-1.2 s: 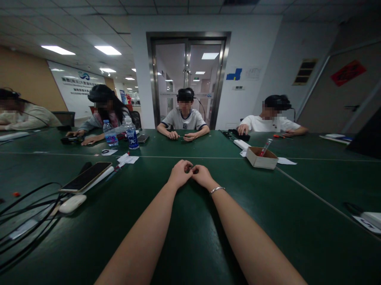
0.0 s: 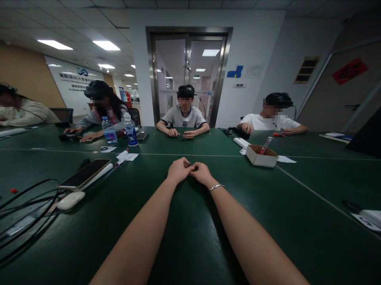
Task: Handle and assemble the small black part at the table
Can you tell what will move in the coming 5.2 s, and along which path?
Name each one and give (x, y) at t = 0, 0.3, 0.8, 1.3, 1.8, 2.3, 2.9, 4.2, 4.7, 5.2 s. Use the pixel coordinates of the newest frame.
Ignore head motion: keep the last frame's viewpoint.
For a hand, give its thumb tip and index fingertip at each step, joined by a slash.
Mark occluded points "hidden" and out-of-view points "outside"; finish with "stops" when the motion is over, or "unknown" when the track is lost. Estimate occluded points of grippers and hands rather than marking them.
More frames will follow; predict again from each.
left hand: (193, 169)/(190, 166) (190, 169)/(193, 166) (190, 165)/(191, 158) (193, 168)/(193, 162) (191, 168)/(188, 162) stops
right hand: (189, 173)/(191, 171) (187, 173)/(191, 171) (187, 174)/(191, 171) (188, 173)/(191, 171) (192, 171)/(192, 164) (193, 167)/(192, 163) stops

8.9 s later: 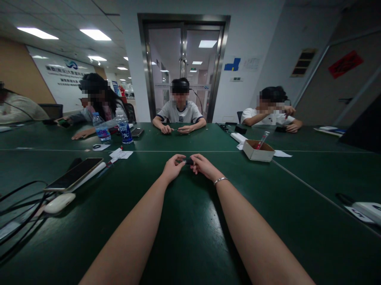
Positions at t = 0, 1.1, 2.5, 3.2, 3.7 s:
right hand: (190, 160)/(192, 157) (189, 160)/(191, 156) (189, 162)/(188, 158) (189, 168)/(187, 163) (189, 168)/(187, 162)

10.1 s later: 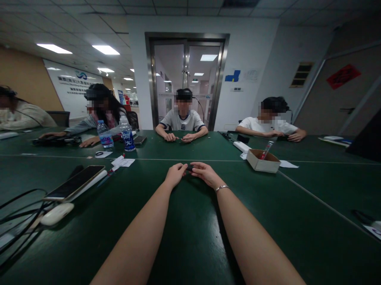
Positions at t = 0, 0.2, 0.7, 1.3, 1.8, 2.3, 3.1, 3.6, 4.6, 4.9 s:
left hand: (187, 165)/(186, 172) (187, 165)/(186, 172) (187, 165)/(186, 172) (189, 168)/(187, 166) (185, 166)/(187, 164) (185, 165)/(187, 164) (185, 165)/(188, 166) (184, 166)/(187, 165) (185, 165)/(188, 163) (184, 166)/(187, 162)

